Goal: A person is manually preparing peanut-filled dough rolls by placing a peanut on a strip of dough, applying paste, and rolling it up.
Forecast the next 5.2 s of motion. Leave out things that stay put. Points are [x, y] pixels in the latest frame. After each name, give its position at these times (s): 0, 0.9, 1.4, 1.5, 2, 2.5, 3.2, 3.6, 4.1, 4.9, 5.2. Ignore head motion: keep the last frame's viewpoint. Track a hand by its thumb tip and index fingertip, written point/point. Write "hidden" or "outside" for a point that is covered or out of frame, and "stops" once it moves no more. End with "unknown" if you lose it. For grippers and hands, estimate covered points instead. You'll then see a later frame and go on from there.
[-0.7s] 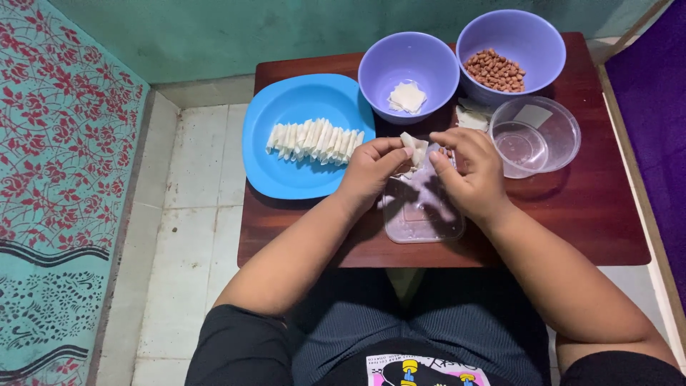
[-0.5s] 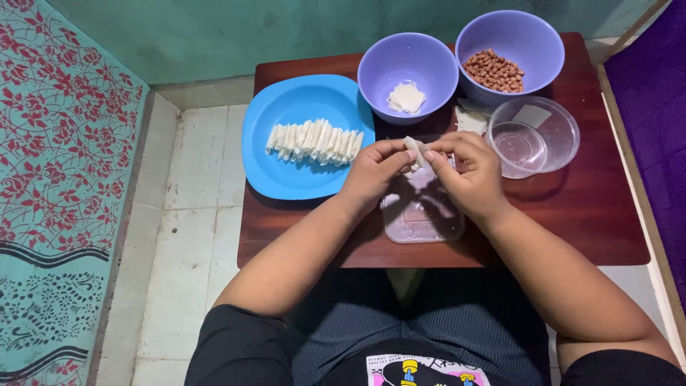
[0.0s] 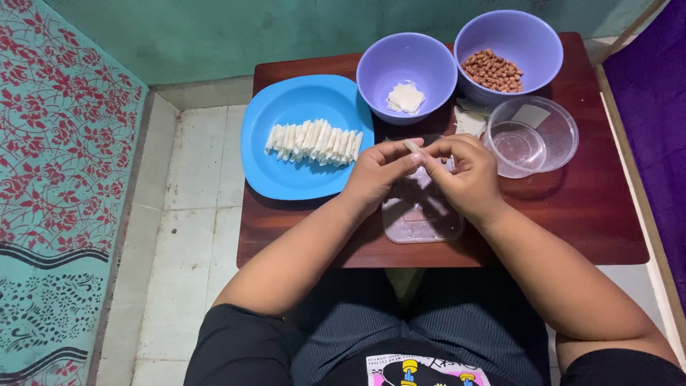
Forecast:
white peanut-filled dough roll: [415, 150] [413, 151] [409, 156] [409, 155] [411, 159] [411, 160] [412, 165] [408, 159] [286, 106] [283, 132] [281, 134]
left hand: [420, 156]/[419, 144] [419, 157]/[412, 133] [419, 158]/[416, 143] [419, 157]/[417, 146] [415, 162]/[413, 154] [408, 167]/[412, 153] [410, 168]/[411, 157] [407, 163]/[405, 154] [286, 112]/[280, 112] [291, 136]/[291, 142] [289, 136]/[290, 139]
right hand: [420, 157]/[424, 153] [424, 159]/[423, 158] [415, 168]/[420, 160] [416, 167]/[419, 159] [417, 164]/[421, 159] [416, 163]/[418, 158] [419, 165]/[418, 161] [413, 166]/[417, 143] [408, 163]/[414, 140] [405, 171]/[408, 149] [405, 170]/[408, 149]

